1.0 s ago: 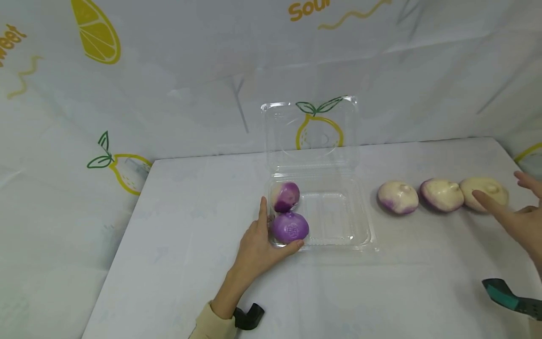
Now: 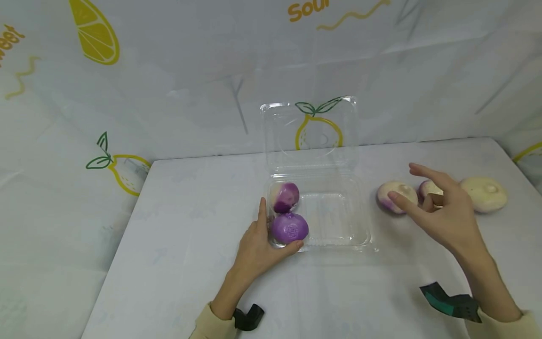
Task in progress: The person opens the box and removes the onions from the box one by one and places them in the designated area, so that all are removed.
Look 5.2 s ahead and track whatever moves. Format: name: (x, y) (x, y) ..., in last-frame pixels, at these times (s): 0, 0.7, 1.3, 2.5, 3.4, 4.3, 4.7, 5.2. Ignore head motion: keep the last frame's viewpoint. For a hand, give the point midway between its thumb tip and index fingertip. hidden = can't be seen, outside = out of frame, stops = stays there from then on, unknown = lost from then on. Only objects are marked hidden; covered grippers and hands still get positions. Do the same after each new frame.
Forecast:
solid violet onion: (290, 229) (290, 229) (290, 227) (320, 214) (318, 218) (349, 214) (375, 221) (402, 229)
right hand: (408, 185) (336, 202) (298, 220) (321, 212) (316, 217) (346, 213) (369, 217) (397, 225)

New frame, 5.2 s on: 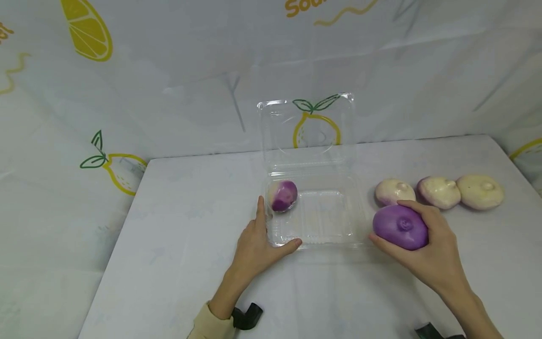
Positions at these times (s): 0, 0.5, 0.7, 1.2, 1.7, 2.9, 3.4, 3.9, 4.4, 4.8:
solid violet onion: (401, 228) (421, 233) (427, 234) (429, 234) (426, 234) (430, 229) stops
right hand: (395, 223) (417, 227) (423, 228) (428, 226) (427, 225) (439, 227) (421, 218) (375, 210) (344, 206) (323, 204)

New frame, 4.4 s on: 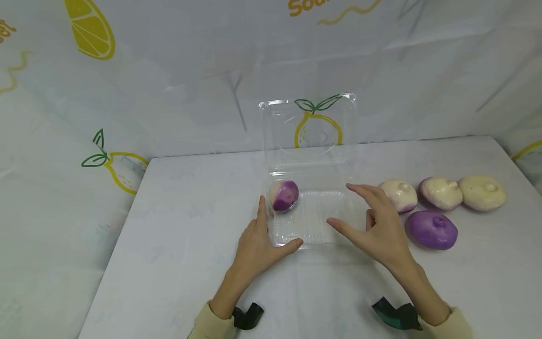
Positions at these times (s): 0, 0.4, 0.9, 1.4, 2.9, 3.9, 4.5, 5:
magenta onion with white patch: (284, 196) (284, 196) (284, 196) (284, 195) (299, 207) (303, 204) (320, 209) (358, 205)
right hand: (346, 206) (324, 204) (296, 198) (286, 195) (297, 203) (300, 204) (316, 209) (353, 204)

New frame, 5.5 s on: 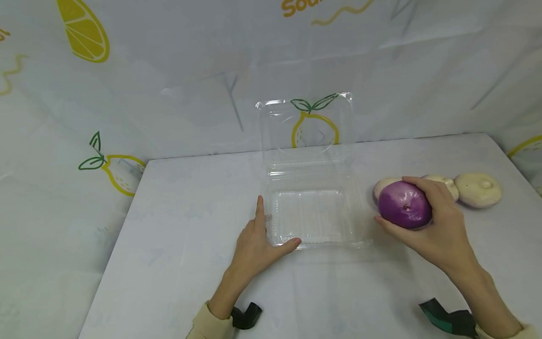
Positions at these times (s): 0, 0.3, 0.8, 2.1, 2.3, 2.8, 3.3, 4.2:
magenta onion with white patch: (405, 204) (439, 209) (479, 212) (485, 223) (490, 230) (482, 225) stops
right hand: (400, 203) (435, 207) (478, 202) (488, 214) (491, 217) (485, 222) (485, 220) (493, 212)

